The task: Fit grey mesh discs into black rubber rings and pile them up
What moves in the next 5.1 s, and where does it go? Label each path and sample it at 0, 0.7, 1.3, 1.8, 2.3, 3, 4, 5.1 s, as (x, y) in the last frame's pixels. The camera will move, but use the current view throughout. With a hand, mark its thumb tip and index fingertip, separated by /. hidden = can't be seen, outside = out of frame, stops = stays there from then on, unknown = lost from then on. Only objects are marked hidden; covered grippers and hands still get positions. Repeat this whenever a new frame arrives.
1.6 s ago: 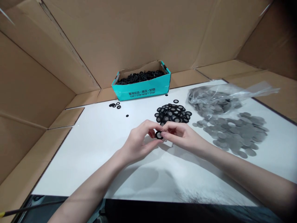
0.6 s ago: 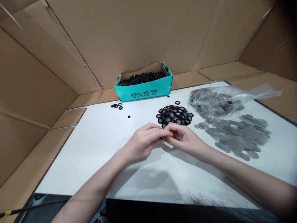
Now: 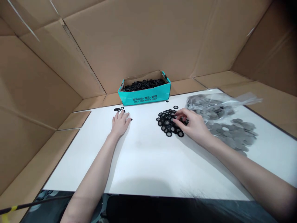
black rubber ring: hidden hidden (123, 117) (130, 118) (155, 127) (160, 131) (158, 132) (158, 134)
grey mesh disc: hidden hidden (210, 121) (204, 116) (157, 129) (160, 131) (159, 134) (158, 136)
left hand: (129, 118)/(129, 114) (123, 119)/(127, 115) (122, 119)/(126, 114) (130, 117)/(132, 115) (153, 129)/(154, 126) (160, 134)/(160, 130) (156, 134)/(160, 130) (155, 136)/(160, 135)
right hand: (175, 119)/(176, 118) (216, 114)/(208, 117) (211, 121)/(211, 121) (206, 116)/(205, 118) (159, 128)/(159, 131) (162, 130)/(162, 133) (163, 133)/(163, 136) (162, 135)/(164, 138)

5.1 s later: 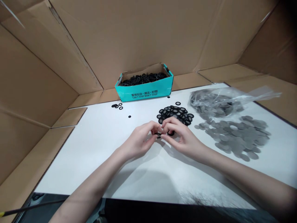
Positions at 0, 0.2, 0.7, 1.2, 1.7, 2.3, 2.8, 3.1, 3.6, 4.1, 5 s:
left hand: (155, 136)/(160, 135) (156, 137)/(162, 136) (158, 133)/(160, 131) (157, 137)/(161, 136) (158, 135)/(160, 133) (158, 137)/(160, 135) (159, 136)/(160, 132) (160, 134)/(160, 131) (158, 137)/(162, 134) (159, 134)/(161, 131) (165, 138)/(163, 126)

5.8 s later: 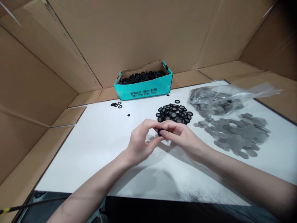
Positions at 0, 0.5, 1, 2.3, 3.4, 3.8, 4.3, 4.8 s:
black rubber ring: (161, 133) (161, 132) (162, 131) (175, 112) hidden hidden hidden hidden
grey mesh disc: (161, 133) (161, 132) (162, 131) (175, 112) hidden hidden hidden hidden
black rubber ring: (120, 107) (120, 107) (120, 107) (118, 111) (116, 113) (116, 114) (116, 115) (130, 114)
grey mesh disc: hidden hidden hidden hidden hidden (214, 108) (214, 112) (194, 112)
left hand: (165, 137)/(161, 128) (165, 138)/(164, 127) (157, 134)/(165, 125) (119, 114)/(122, 109) (119, 115)/(120, 110) (118, 115)/(120, 111) (119, 115)/(121, 113) (129, 114)/(132, 111)
right hand: (159, 131)/(161, 136) (159, 131)/(161, 136) (160, 129)/(162, 132) (197, 104)/(197, 108) (210, 111)/(212, 112) (216, 110)/(219, 114) (216, 113)/(220, 112) (196, 115)/(198, 119)

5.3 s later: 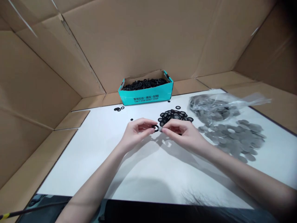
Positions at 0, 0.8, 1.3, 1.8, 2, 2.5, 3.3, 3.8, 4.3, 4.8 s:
black rubber ring: (155, 128) (163, 135) (164, 137) (165, 136) (164, 136) (163, 139) (164, 137) (163, 137) (163, 138) (162, 140)
grey mesh disc: (160, 129) (164, 134) (165, 135) (165, 136) (165, 135) (163, 138) (164, 136) (163, 137) (163, 137) (162, 140)
left hand: (156, 130)/(157, 125) (165, 140)/(165, 133) (166, 141)/(165, 136) (166, 141)/(164, 135) (166, 141)/(164, 136) (164, 136)/(165, 130) (164, 136)/(166, 136) (164, 136)/(165, 131) (164, 138)/(166, 131) (163, 140)/(165, 135)
right hand: (162, 129)/(163, 134) (166, 132)/(165, 135) (166, 133)/(169, 136) (167, 133)/(166, 134) (166, 133)/(166, 137) (165, 137)/(167, 141) (166, 136)/(165, 139) (167, 136)/(168, 140) (167, 136)/(167, 141) (166, 138)/(169, 145)

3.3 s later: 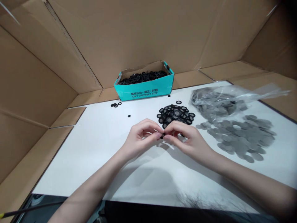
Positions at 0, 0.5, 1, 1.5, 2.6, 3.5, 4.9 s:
left hand: (162, 134)/(164, 135) (162, 135)/(163, 129) (162, 136)/(164, 129) (161, 139)/(163, 134) (162, 137)/(162, 131) (161, 136)/(161, 132) (162, 138)/(160, 136)
right hand: (164, 134)/(163, 137) (165, 134)/(166, 139) (165, 135)/(165, 140) (164, 136)/(167, 144) (165, 135)/(167, 141) (164, 135)/(162, 137) (165, 135)/(169, 139)

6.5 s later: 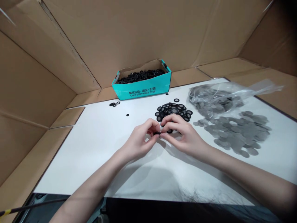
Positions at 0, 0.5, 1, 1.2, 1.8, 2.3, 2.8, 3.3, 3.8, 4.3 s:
black rubber ring: (157, 134) (159, 133) (161, 135) (160, 136) (163, 129) (174, 112) (176, 109) hidden hidden hidden
grey mesh disc: (157, 134) (159, 133) (161, 135) (161, 136) (163, 129) (174, 112) (176, 109) hidden hidden hidden
black rubber ring: hidden hidden hidden hidden hidden (113, 106) (113, 106) (114, 105) (115, 109) (120, 110)
left hand: (158, 136)/(159, 133) (163, 139)/(161, 126) (167, 142)/(164, 128) (168, 143)/(167, 130) (156, 131)/(160, 120) (121, 113)/(118, 106) (121, 112)/(118, 105) (117, 111)/(117, 105) (115, 111)/(118, 106) (120, 110)/(121, 105)
right hand: (162, 133)/(164, 137) (161, 129)/(161, 134) (158, 135)/(159, 139) (158, 136)/(157, 139) (163, 128)/(163, 130) (176, 111)/(174, 112) (178, 109)/(174, 111) (186, 110)/(203, 122) (214, 111)/(211, 112) (213, 111)/(212, 113)

